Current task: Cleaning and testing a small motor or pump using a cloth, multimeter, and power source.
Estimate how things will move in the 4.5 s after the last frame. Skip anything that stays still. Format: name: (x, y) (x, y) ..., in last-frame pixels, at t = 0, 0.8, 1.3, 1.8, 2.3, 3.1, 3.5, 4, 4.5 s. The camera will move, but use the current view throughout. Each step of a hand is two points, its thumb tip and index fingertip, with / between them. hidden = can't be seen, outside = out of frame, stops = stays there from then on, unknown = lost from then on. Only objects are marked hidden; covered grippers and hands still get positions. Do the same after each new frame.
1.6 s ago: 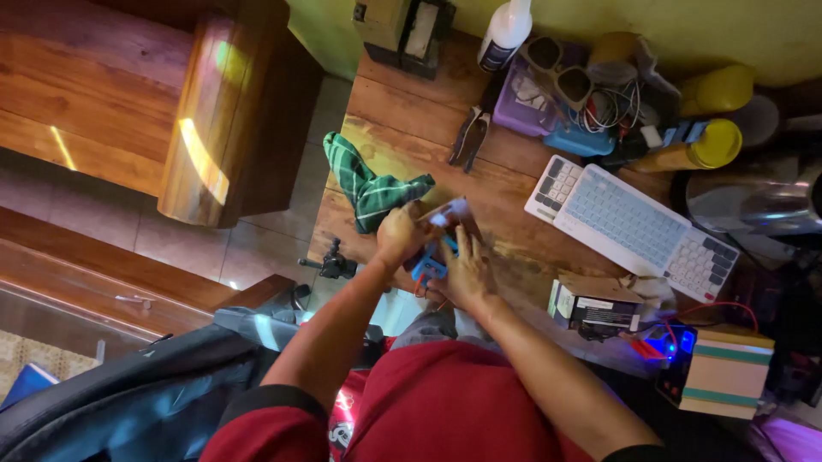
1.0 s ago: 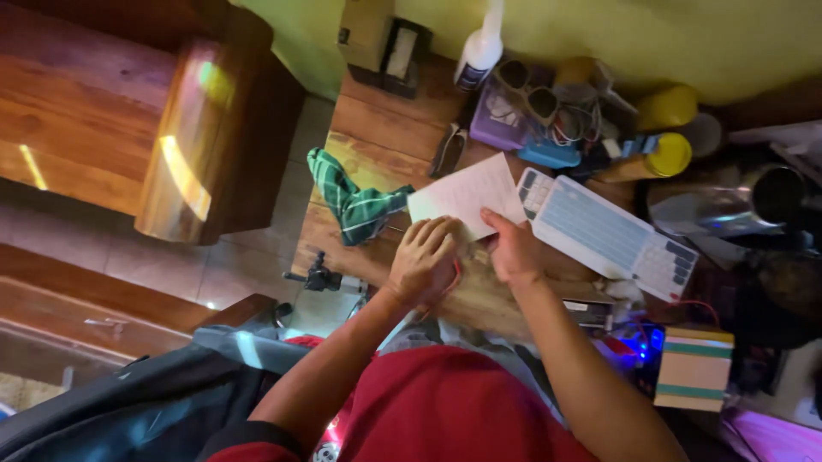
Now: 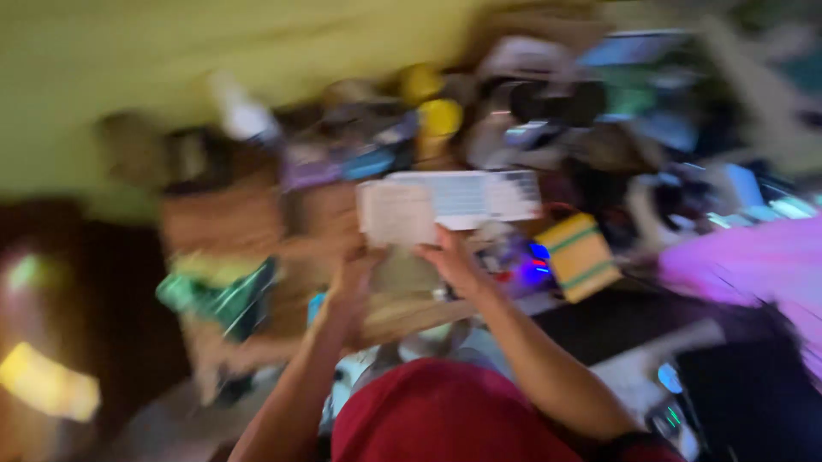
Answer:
white paper sheet: (399, 228) (689, 188) (811, 79) outside (817, 45) hidden hidden hidden hidden
stacked white and light blue keyboards: (460, 199) (460, 199) (460, 199) (460, 199) (460, 199) (460, 199) (446, 195) (439, 191) (438, 194)
left hand: (385, 249)/(387, 239) (596, 231)/(588, 226) (649, 224)/(634, 218) (632, 220)/(618, 216) (628, 222)/(615, 219) (496, 221)/(478, 216) (402, 264)/(380, 262) (395, 205)/(358, 194) (385, 198)/(345, 193)
right hand: (416, 249)/(413, 227) (707, 209)/(702, 199) outside outside outside (691, 134)/(711, 114) (528, 191)/(536, 177) (507, 184)/(511, 178) (495, 176)/(507, 176)

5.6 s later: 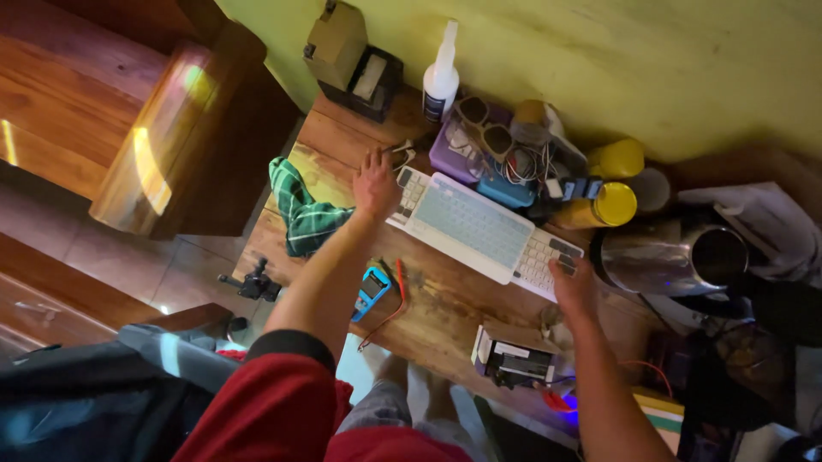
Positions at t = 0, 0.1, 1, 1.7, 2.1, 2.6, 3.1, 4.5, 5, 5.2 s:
stacked white and light blue keyboards: (483, 231) (481, 230) (489, 234) (495, 224) (484, 229) (500, 247) stops
blue multimeter with test leads: (370, 291) (370, 291) (370, 291) (370, 291) (370, 291) (370, 291) (370, 291) (370, 291) (370, 291) (388, 289)
pale yellow rag: (556, 331) (556, 331) (556, 331) (556, 331) (556, 331) (556, 331) (556, 331) (575, 443) (528, 423) (465, 378)
left hand: (390, 179)/(385, 151) (389, 170)/(383, 141) (389, 180)/(374, 162) (431, 252)/(437, 184) (447, 250)/(461, 196) (486, 281)/(484, 225) (487, 332)/(481, 327) (490, 355)/(503, 351) (440, 360)/(435, 341) (388, 328)/(375, 302)
right hand: (550, 262)/(575, 260) (547, 265)/(573, 259) (551, 270)/(578, 264) (546, 286)/(584, 252) (550, 290)/(587, 249) (596, 301)/(634, 278) (674, 387)/(682, 373) outside (559, 444)/(555, 445) (507, 425)/(496, 427)

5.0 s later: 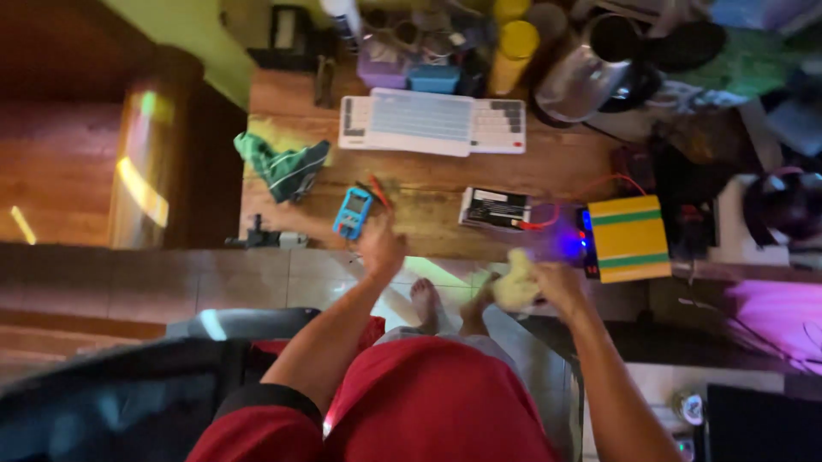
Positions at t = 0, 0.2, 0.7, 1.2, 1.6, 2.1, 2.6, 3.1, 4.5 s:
blue multimeter with test leads: (353, 213) (350, 212) (344, 204) (267, 209) (96, 217) (5, 338) (92, 399) outside (275, 241)
pale yellow rag: (516, 282) (431, 253) (413, 192) (400, 194) (350, 215) (305, 238) (288, 188) (249, 185) (249, 185)
small black and silver pump motor: (270, 237) (270, 237) (270, 237) (270, 237) (270, 237) (270, 237) (270, 237) (265, 259) (320, 133)
left hand: (401, 237)/(390, 221) (350, 230)/(330, 210) (348, 219)/(323, 207) (251, 212)/(267, 213) (38, 234)/(112, 202) outside/(32, 315) (54, 426)/(102, 378) outside/(99, 432) (298, 234)/(273, 255)
right hand: (531, 272)/(531, 276) (465, 256)/(460, 264) (419, 213)/(425, 192) (412, 221)/(410, 196) (386, 221)/(378, 215) (344, 239)/(335, 244) (314, 212)/(303, 191) (279, 274)/(267, 252) (292, 135)/(288, 143)

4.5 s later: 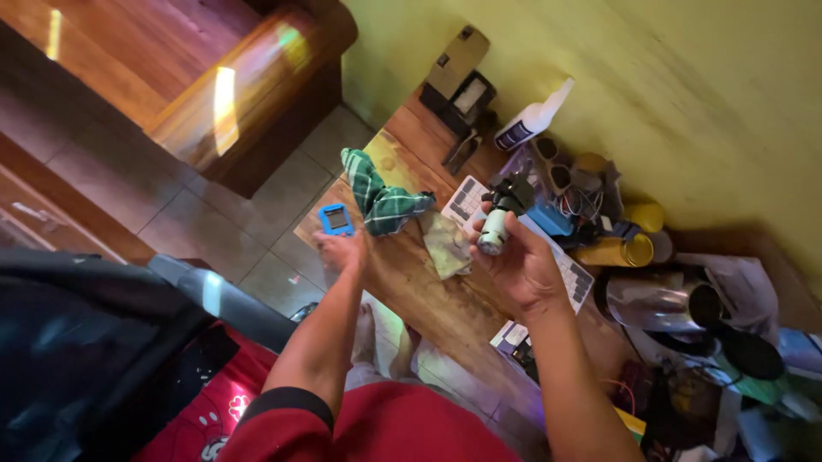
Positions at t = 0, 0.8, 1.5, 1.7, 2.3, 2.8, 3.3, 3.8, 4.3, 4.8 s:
green plaid cloth: (380, 198) (380, 198) (380, 198) (380, 198) (380, 198) (380, 198) (398, 177) (393, 169) (331, 187) (356, 260)
small black and silver pump motor: (505, 210) (511, 226) (472, 221) (465, 219) (438, 214) (362, 205) (364, 207) (324, 204) (342, 214) hidden
left hand: (360, 232)/(324, 234) (361, 233)/(318, 218) (492, 236)/(482, 235) (480, 235)/(480, 229) (459, 227)/(462, 221) (384, 215)/(378, 206) (374, 224)/(367, 188) (306, 208)/(316, 191) (340, 223)/(324, 202) (379, 281)/(343, 246)
right hand: (512, 217)/(486, 208) (524, 236)/(489, 214) (472, 248)/(466, 235) (470, 248)/(466, 239) (463, 246)/(460, 238) (489, 256)/(497, 254) (411, 214)/(405, 175) (407, 184)/(412, 164) (344, 174)/(363, 154) (364, 263)/(366, 216)

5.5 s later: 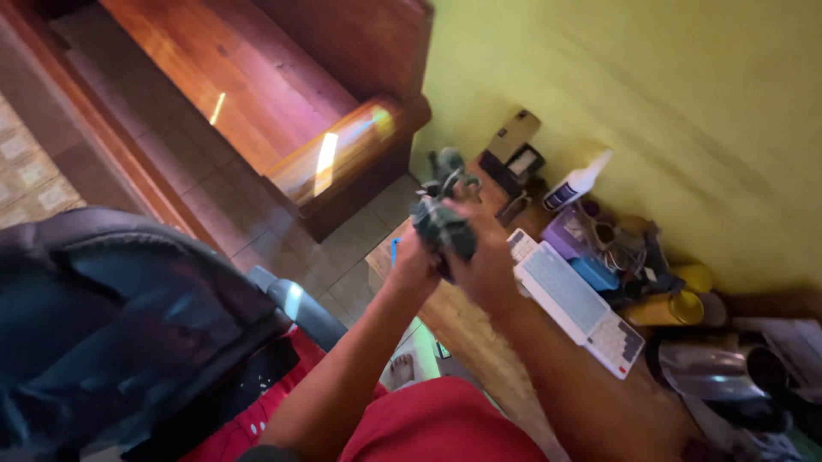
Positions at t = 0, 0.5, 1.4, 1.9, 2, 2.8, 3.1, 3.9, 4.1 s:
green plaid cloth: (443, 219) (487, 225) (492, 265) (474, 256) (483, 263) (496, 284) (532, 309) (523, 308) (523, 308)
small black and silver pump motor: hidden (444, 172) (429, 208) (436, 206) (436, 208) (455, 218) (432, 218) (453, 203) (452, 203)
white wires with alligator clips: (616, 257) (616, 257) (616, 257) (616, 257) (616, 257) (616, 257) (616, 257) (616, 257) (633, 232)
left hand: (424, 204)/(445, 203) (420, 175)/(453, 164) (397, 182)/(432, 184) (408, 183)/(457, 202) (403, 183)/(445, 190) (433, 195)/(466, 204) (437, 212)/(439, 218) (463, 203)/(455, 208) (464, 205)/(456, 207)
right hand: (443, 235)/(449, 201) (485, 226)/(491, 211) (513, 250)/(498, 248) (463, 248)/(477, 232) (487, 248)/(482, 239) (488, 282)/(506, 268) (544, 299)/(537, 296) (589, 258)/(587, 262) (597, 242)/(624, 235)

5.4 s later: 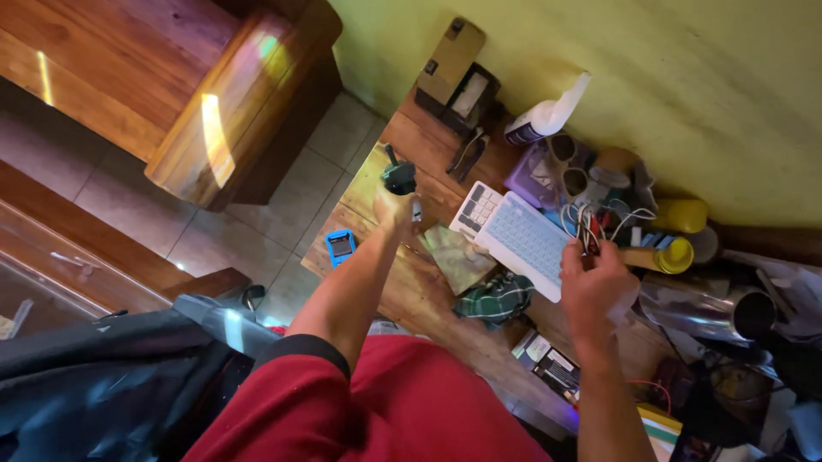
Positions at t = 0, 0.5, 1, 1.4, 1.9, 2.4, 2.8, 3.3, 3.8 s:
small black and silver pump motor: (402, 184) (392, 182) (383, 229) stops
white wires with alligator clips: (591, 228) (483, 235) (464, 236) (464, 233) (467, 236) (484, 235) (462, 230) (467, 250) (451, 220)
left hand: (419, 196)/(394, 188) (407, 193)/(397, 200) (465, 232)/(469, 226) (451, 225)/(458, 224) (458, 231)/(458, 233) (476, 244)/(484, 234) (452, 221)/(439, 205) (467, 221)/(473, 234) (441, 191)/(438, 226)
right hand: (571, 240)/(574, 254) (477, 258)/(488, 256) (455, 265)/(465, 254) (483, 254)/(477, 243) (491, 244)/(483, 239) (492, 240)/(488, 235) (530, 230)/(519, 220) (469, 254)/(458, 260) (521, 205)/(545, 218)

